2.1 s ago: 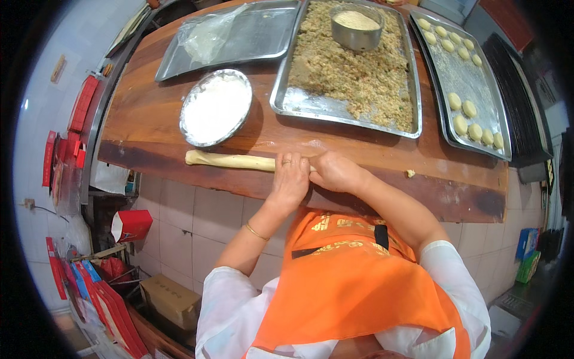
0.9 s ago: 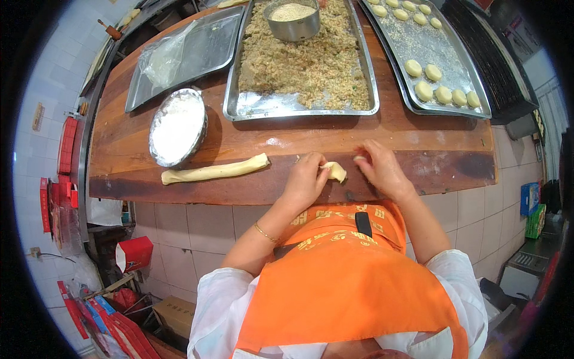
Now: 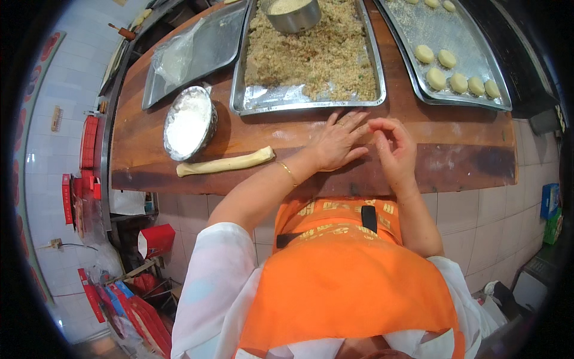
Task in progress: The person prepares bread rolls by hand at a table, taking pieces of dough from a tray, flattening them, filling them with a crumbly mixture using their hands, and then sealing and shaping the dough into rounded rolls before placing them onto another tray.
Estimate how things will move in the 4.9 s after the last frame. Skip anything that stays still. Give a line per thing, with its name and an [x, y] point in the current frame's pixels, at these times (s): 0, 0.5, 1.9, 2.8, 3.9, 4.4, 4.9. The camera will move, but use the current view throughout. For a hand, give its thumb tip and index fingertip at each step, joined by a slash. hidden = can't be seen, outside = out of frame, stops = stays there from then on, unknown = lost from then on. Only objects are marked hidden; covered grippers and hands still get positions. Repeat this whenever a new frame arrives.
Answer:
long dough log: [226, 164] [226, 164] [241, 163] stops
dough piece for a roll: [330, 160] [327, 159] [327, 159] [330, 169] [329, 160] [318, 165] [377, 172]
left hand: [363, 145]/[365, 116] [283, 152]/[279, 134] [294, 149]/[291, 134] [367, 153]/[372, 118] [322, 155]/[324, 146] [323, 181]/[327, 172] [374, 167]/[379, 162]
right hand: [378, 134]/[374, 125] [341, 150]/[336, 145] [313, 145]/[306, 136] [388, 125]/[384, 119] [394, 150]/[388, 146] [410, 156]/[404, 151] [408, 141]/[405, 135]

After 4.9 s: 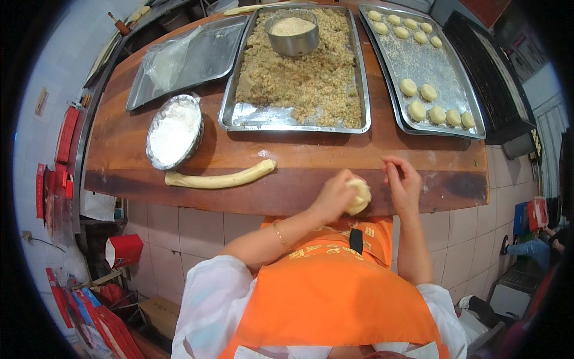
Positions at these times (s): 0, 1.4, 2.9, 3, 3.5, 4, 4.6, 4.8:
dough piece for a roll: [356, 195] [290, 168] [308, 102] [308, 103] [300, 91] [293, 89] [304, 113] [306, 106]
handful of crumbly filling: hidden hidden [311, 98] [312, 102] [308, 98] [299, 91] [310, 115] [310, 114]
left hand: [354, 190]/[359, 185] [288, 163]/[291, 153] [300, 87]/[311, 84] [303, 85]/[314, 84] [301, 87]/[305, 86] [275, 80]/[300, 72] [291, 95]/[307, 95] [292, 94]/[307, 91]
right hand: [388, 166]/[384, 162] [320, 67]/[315, 80] [316, 98]/[307, 82] [315, 99]/[307, 84] [311, 100]/[307, 86] [301, 96]/[305, 85] [306, 113]/[299, 90] [308, 105]/[303, 86]

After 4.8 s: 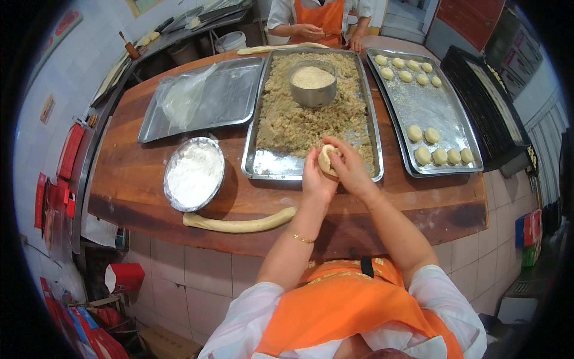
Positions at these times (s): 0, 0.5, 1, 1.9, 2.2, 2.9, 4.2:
dough piece for a roll: [328, 160] [330, 166] [326, 172] [334, 178] [341, 181] [360, 196] [364, 213]
left hand: [312, 145]/[326, 142] [313, 148]/[324, 149] [310, 156]/[325, 153] [320, 162]/[338, 158] [322, 176]/[340, 167] [345, 189]/[357, 185] [363, 212]/[369, 193]
right hand: [329, 157]/[324, 138] [327, 167]/[326, 136] [327, 169]/[316, 148] [324, 191]/[319, 163] [335, 176]/[329, 154] [347, 199]/[333, 192] [380, 195]/[343, 201]

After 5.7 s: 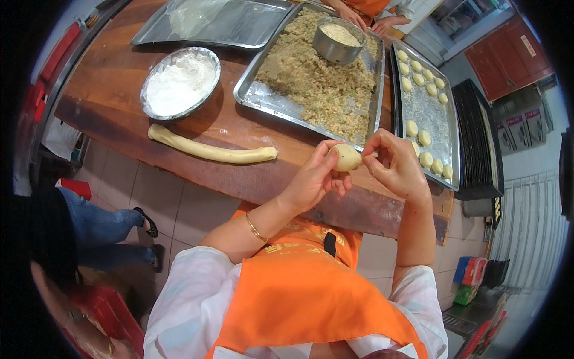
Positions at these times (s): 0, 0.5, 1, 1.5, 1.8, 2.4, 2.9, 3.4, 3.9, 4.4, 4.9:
dough piece for a roll: [345, 158] [345, 159] [342, 171] [329, 188] [317, 187] hidden hidden [319, 183] [378, 167] [439, 149] [436, 147]
small dough scrap: [372, 154] hidden hidden hidden hidden [336, 186] stops
left hand: [332, 149]/[349, 148] [336, 146]/[352, 142] [343, 144]/[352, 161] [332, 205]/[337, 187] [318, 196]/[325, 177] [339, 168]/[341, 148] [330, 172]/[335, 151] [319, 191]/[318, 166] [352, 147]/[366, 157] [344, 149]/[347, 149] [316, 145]/[322, 144]
right hand: [368, 160]/[371, 154] [368, 162]/[369, 156] [361, 173]/[363, 166] [347, 193]/[342, 188] [337, 185]/[333, 178] [365, 198]/[367, 188] [370, 199]/[371, 191] [344, 201]/[347, 186] [364, 181]/[377, 156] [430, 152]/[438, 145] [450, 142]/[454, 139]

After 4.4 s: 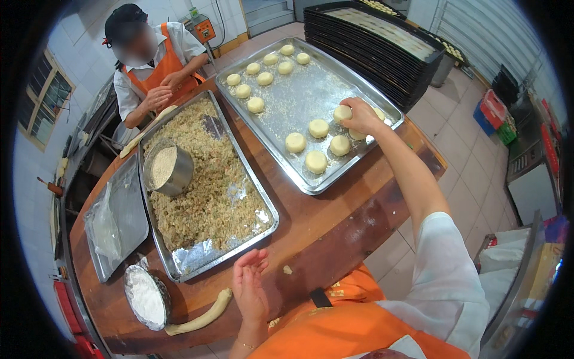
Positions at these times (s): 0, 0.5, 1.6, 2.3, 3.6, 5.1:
left hand: [246, 265]/[254, 252] [233, 274]/[239, 264] [226, 304]/[221, 299] [250, 296]/[241, 282] [245, 293]/[244, 284] [271, 264]/[261, 241]
right hand: [343, 121]/[342, 104] [345, 93]/[346, 83] [228, 305]/[229, 297] [251, 294]/[254, 287] [278, 257]/[267, 258] [294, 254]/[281, 257]

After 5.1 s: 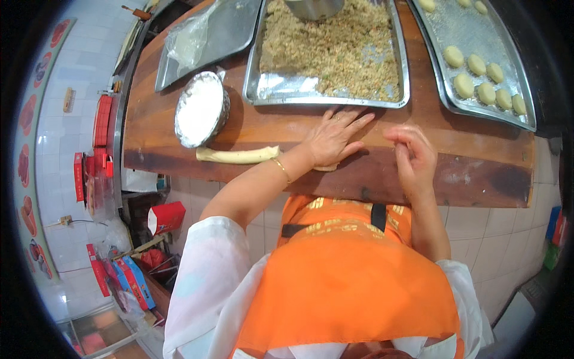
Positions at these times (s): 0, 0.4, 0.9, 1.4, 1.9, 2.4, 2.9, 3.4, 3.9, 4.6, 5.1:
dough piece for a roll: [326, 164] hidden hidden hidden hidden hidden hidden [335, 160] [327, 154] [332, 72] [333, 65]
handful of crumbly filling: hidden hidden hidden hidden hidden [356, 56] [354, 54] [363, 58] [364, 56] [334, 66] [341, 70]
left hand: [360, 143]/[367, 114] [356, 148]/[360, 117] [362, 153]/[361, 122] [365, 152]/[362, 123] [365, 150]/[361, 123] [362, 149]/[360, 123] [360, 147]/[358, 123] [331, 159]/[332, 142] [322, 144]/[335, 141] [322, 60]/[336, 53] [336, 59]/[343, 54]
right hand: [402, 144]/[391, 137] [403, 161]/[396, 154] [396, 70]/[391, 62] [390, 81]/[387, 68] [345, 76]/[343, 59] [349, 37]/[348, 45] [352, 28]/[354, 47] [354, 34]/[353, 52] [367, 33]/[360, 50] [327, 71]/[321, 47] [339, 73]/[340, 59]

